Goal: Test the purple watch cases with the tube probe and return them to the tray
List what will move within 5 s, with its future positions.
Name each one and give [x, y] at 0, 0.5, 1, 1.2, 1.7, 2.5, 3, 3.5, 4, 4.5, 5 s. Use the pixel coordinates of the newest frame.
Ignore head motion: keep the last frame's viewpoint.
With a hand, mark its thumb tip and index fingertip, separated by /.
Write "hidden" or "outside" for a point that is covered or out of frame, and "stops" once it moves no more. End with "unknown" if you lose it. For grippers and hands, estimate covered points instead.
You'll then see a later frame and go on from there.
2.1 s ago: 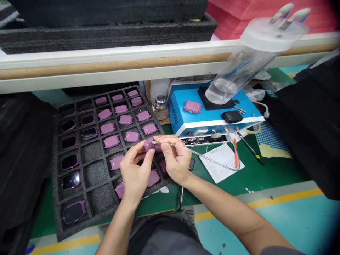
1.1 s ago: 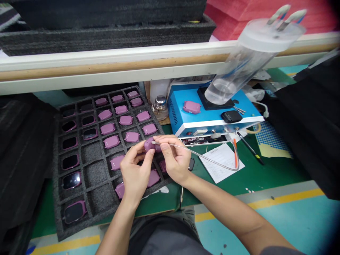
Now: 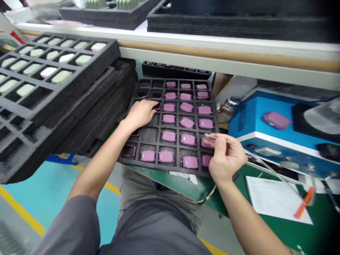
tube probe with metal tip: [227, 142] [228, 141] [228, 139] [227, 139] [226, 138] [229, 137] stops
purple watch case: [156, 106] [197, 133] [199, 132] [198, 132] [198, 132] stops
left hand: [152, 111]/[156, 106] [198, 134]/[199, 128] [204, 135]/[204, 129] [204, 135]/[204, 129] [204, 134]/[204, 128] [204, 132]/[201, 126] stops
right hand: [218, 137]/[212, 137] [220, 138]/[215, 136] [220, 136]/[215, 133] [219, 135]/[214, 134] [218, 135]/[214, 133] [219, 132]/[215, 130] stops

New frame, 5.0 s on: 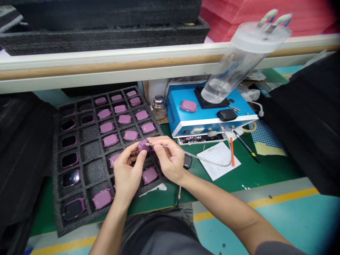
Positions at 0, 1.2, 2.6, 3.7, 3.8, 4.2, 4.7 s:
purple watch case: [143, 146] [96, 175] stops
purple watch case: [87, 119] hidden [145, 147] [145, 146] [145, 147] [145, 147] [146, 144]

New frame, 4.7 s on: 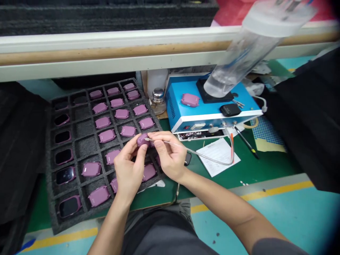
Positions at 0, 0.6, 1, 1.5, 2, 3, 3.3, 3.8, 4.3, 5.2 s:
tube probe with metal tip: [165, 142] [166, 142] [165, 142] [165, 142] [165, 142] [163, 151] stops
purple watch case: [143, 140] [142, 140] [143, 140] [143, 140] [142, 140] [88, 154] [87, 157] [85, 152] [86, 148] [86, 148]
purple watch case: [79, 100] [79, 100] [79, 100] [79, 100] [79, 100] [79, 100] [79, 100] [79, 100] [80, 106] [137, 150]
left hand: [147, 144]/[141, 134] [146, 144]/[140, 134] [146, 144]/[140, 133] [147, 144]/[140, 134] [147, 144]/[140, 134] [81, 148]/[92, 143] [78, 136]/[83, 132] [80, 138]/[86, 135] [85, 108]/[85, 101] [139, 153]/[139, 144]
right hand: [157, 141]/[151, 141] [156, 141]/[151, 141] [156, 141]/[150, 141] [156, 141]/[150, 141] [156, 141]/[150, 141] [154, 150]/[152, 151] [154, 149]/[152, 149] [151, 148]/[149, 149] [150, 148]/[148, 149] [152, 151]/[148, 149]

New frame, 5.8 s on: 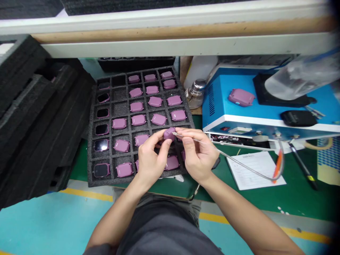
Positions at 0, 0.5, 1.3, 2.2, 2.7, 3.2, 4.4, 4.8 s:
purple watch case: [169, 135] [170, 131] [169, 131] [167, 133] [120, 108] stops
purple watch case: [101, 170] [101, 170] [101, 170] [101, 170] [101, 170] [100, 165] [169, 134] [168, 134]
left hand: [170, 139]/[172, 131] [170, 137]/[169, 128] [170, 136]/[168, 127] [162, 137]/[162, 125] [106, 119]/[110, 111] [99, 167]/[105, 159] [171, 140]/[170, 131] [171, 139]/[169, 130]

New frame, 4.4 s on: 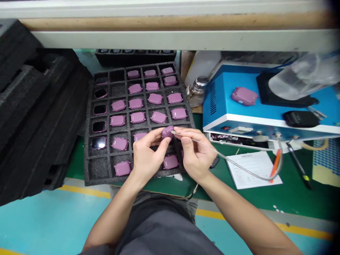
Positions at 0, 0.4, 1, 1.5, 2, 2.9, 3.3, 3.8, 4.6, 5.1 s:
purple watch case: [168, 132] [167, 132] [167, 130] [167, 129] [167, 129] [167, 129] [168, 131] [114, 94] [117, 87] [117, 87]
purple watch case: [98, 143] [98, 143] [98, 143] [98, 143] [98, 143] [98, 143] [98, 143] [98, 143] [166, 133] [168, 132]
left hand: [170, 138]/[170, 129] [170, 138]/[169, 129] [171, 135]/[167, 125] [171, 135]/[167, 126] [170, 135]/[166, 125] [170, 135]/[167, 125] [169, 139]/[169, 129] [111, 87]/[118, 89] [169, 137]/[167, 128] [172, 137]/[170, 129]

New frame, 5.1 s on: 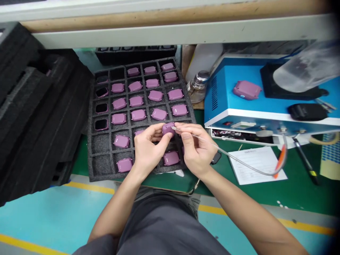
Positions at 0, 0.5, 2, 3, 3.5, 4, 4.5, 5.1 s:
purple watch case: [168, 129] [169, 129] [166, 126] [166, 125] [167, 125] [158, 124] [112, 78] [112, 78]
left hand: [172, 134]/[170, 126] [171, 134]/[169, 126] [171, 132]/[167, 122] [172, 130]/[167, 121] [173, 130]/[166, 121] [158, 127]/[158, 115] [106, 69]/[110, 72] [102, 125]/[107, 119]
right hand: [184, 133]/[179, 131] [183, 132]/[178, 131] [183, 128]/[178, 128] [184, 127]/[177, 127] [184, 127]/[177, 127] [185, 132]/[177, 133] [179, 136]/[174, 137] [182, 136]/[178, 134]

